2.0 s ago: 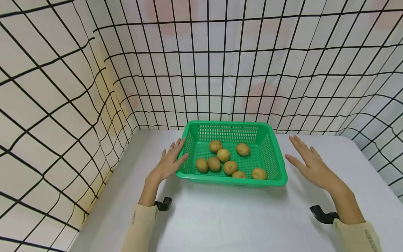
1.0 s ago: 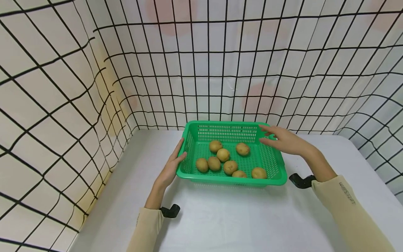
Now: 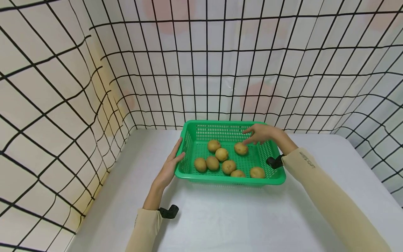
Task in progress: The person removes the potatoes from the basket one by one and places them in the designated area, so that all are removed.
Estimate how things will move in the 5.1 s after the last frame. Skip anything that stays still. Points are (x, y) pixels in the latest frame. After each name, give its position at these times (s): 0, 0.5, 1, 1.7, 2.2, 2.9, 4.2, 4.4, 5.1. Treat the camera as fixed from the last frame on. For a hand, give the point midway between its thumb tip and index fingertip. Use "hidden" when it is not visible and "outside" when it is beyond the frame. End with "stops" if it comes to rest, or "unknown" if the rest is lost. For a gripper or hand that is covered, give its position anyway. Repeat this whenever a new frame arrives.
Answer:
potato: (241, 148) (241, 148) (241, 149) (240, 148) (239, 148) (237, 141) (270, 134) (276, 135) (300, 147)
right hand: (245, 138) (242, 141) (241, 145) (240, 145) (239, 145) (238, 138) (272, 132) (278, 132) (301, 144)

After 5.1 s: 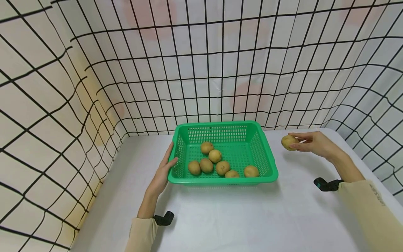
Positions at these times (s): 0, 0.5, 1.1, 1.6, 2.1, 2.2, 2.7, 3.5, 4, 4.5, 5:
potato: (290, 143) (295, 151) (294, 153) stops
right hand: (291, 140) (296, 148) (295, 150) (295, 149) (295, 149) (295, 149) (296, 148) (286, 133) (265, 120) (241, 120) (226, 128)

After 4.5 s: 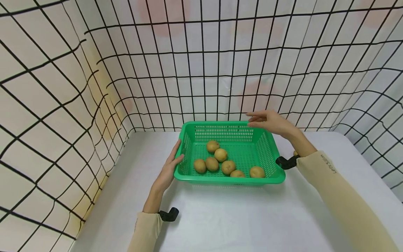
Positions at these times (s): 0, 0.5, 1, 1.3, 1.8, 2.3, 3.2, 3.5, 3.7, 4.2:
right hand: (249, 120) (233, 127) (226, 134) (222, 136) (217, 140) (214, 143) (213, 145) (213, 145) (214, 144) (219, 141)

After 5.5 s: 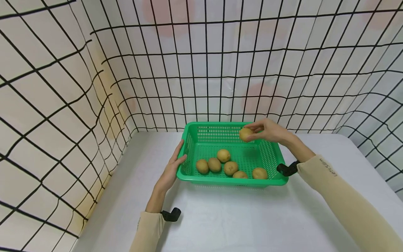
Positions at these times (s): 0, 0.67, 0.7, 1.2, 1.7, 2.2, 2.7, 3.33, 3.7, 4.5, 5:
potato: (246, 134) (270, 130) (271, 130) (291, 132) (309, 140) (321, 149) (322, 155) stops
right hand: (248, 133) (271, 128) (272, 128) (292, 130) (311, 137) (323, 146) (326, 150) (327, 151) (328, 150) (317, 131) (286, 118)

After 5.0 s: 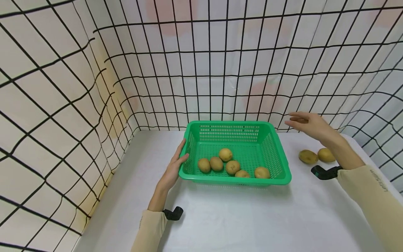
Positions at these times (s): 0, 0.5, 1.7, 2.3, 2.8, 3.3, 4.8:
right hand: (290, 117) (260, 114) (229, 142) (227, 149) (226, 152) stops

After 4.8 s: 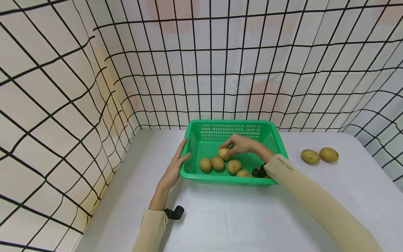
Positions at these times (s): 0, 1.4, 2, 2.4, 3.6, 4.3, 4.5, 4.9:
pale yellow potato: (225, 153) (233, 140) (254, 132) (277, 130) (324, 160) (322, 170) stops
right hand: (225, 152) (233, 139) (254, 131) (279, 127) (327, 158) (324, 167) stops

